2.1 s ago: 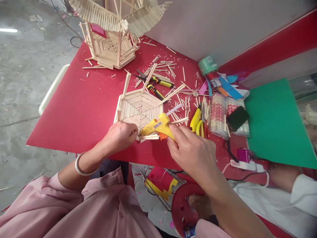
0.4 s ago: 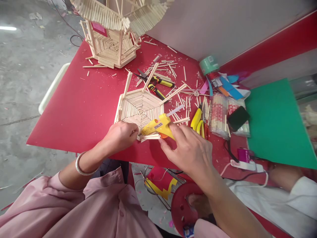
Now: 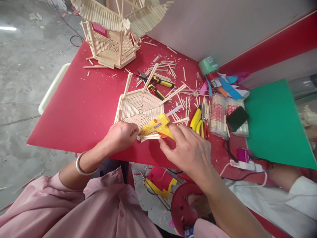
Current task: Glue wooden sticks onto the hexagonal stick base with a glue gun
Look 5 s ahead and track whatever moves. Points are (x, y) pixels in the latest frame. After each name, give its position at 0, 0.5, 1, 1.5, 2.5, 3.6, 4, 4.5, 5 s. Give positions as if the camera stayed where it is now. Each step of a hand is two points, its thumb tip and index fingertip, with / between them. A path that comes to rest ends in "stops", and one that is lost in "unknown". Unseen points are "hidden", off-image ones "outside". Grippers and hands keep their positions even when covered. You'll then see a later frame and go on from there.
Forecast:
yellow hot glue gun: (158, 126) (160, 126) (159, 125) (159, 125) (160, 125) (172, 146) (173, 149) (174, 155) (175, 162)
left hand: (133, 132)/(134, 137) (133, 132)/(133, 138) (134, 132)/(133, 138) (133, 132)/(133, 138) (133, 132)/(133, 138) (137, 133)/(137, 139) (138, 133)/(139, 138) (139, 133)/(140, 138) (126, 135)/(132, 133)
right hand: (163, 136)/(166, 125) (164, 136)/(168, 124) (162, 136)/(166, 125) (162, 136)/(167, 124) (163, 137)/(169, 124) (179, 156)/(179, 151) (159, 141)/(153, 139) (148, 137)/(147, 140) (142, 137)/(141, 140)

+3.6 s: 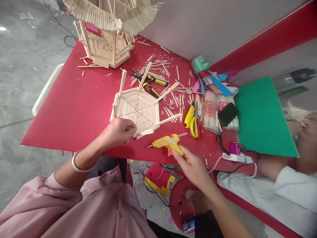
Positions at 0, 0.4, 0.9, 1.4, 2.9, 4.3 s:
left hand: (134, 130)/(135, 136) (135, 131)/(136, 135) (136, 130)/(136, 135) (123, 133)/(129, 131) (125, 134)/(129, 134) (125, 135)/(129, 135)
right hand: (175, 151)/(175, 147) (155, 137)/(149, 136) (145, 134)/(144, 137) (139, 134)/(138, 137) (140, 135)/(134, 138) (141, 137)/(134, 136)

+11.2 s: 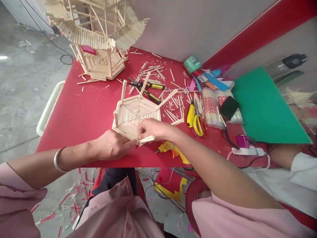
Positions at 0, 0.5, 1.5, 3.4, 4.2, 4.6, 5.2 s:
yellow hot glue gun: (172, 149) (171, 145) (177, 145) hidden (170, 144) (182, 147) (193, 165)
left hand: (130, 143)/(134, 143) (119, 140)/(117, 142) (111, 118)/(120, 120) unknown
right hand: (141, 140)/(142, 142) (167, 152)/(169, 161) (133, 123)/(133, 126) (160, 140)/(157, 136) (178, 154)/(178, 145) (180, 159)/(181, 149) (188, 177)/(183, 163)

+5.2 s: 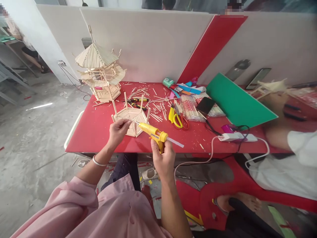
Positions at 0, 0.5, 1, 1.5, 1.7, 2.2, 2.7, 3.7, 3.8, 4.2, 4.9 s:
yellow hot glue gun: (156, 134) (156, 132) (149, 135) (141, 136) (150, 140) (157, 139) (159, 135) (142, 122) (143, 122) (142, 123) (144, 119)
left hand: (132, 121)/(132, 123) (135, 117)/(132, 121) (129, 117)/(124, 124) (131, 148)/(126, 152) (116, 143)/(116, 148) (103, 143)/(103, 148) (91, 161)/(95, 163) (120, 132)/(120, 131) (120, 132)/(119, 130) (120, 133)/(119, 130) (116, 132)/(118, 131)
right hand: (152, 140)/(156, 138) (154, 138)/(158, 136) (149, 140)/(152, 138) (141, 142)/(143, 141) (150, 145)/(154, 143) (156, 143)/(163, 142) (156, 140)/(165, 140) (143, 126)/(148, 127) (143, 126)/(148, 128) (143, 127)/(147, 130) (145, 123)/(150, 120)

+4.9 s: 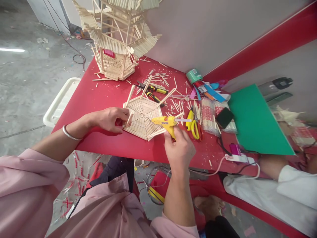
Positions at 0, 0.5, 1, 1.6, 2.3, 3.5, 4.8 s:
yellow hot glue gun: (166, 123) (167, 122) (170, 124) (172, 128) (176, 133) (178, 133) (177, 130)
left hand: (123, 130)/(125, 129) (121, 109)/(122, 110) (125, 112)/(128, 103) (125, 111)/(128, 105) (125, 111)/(127, 109) (125, 112)/(127, 112) (125, 115)/(125, 115)
right hand: (167, 129)/(171, 124) (167, 128)/(170, 122) (169, 130)/(175, 126) (170, 134)/(177, 130) (173, 139)/(180, 136) (175, 139)/(182, 137) (173, 136)/(181, 132)

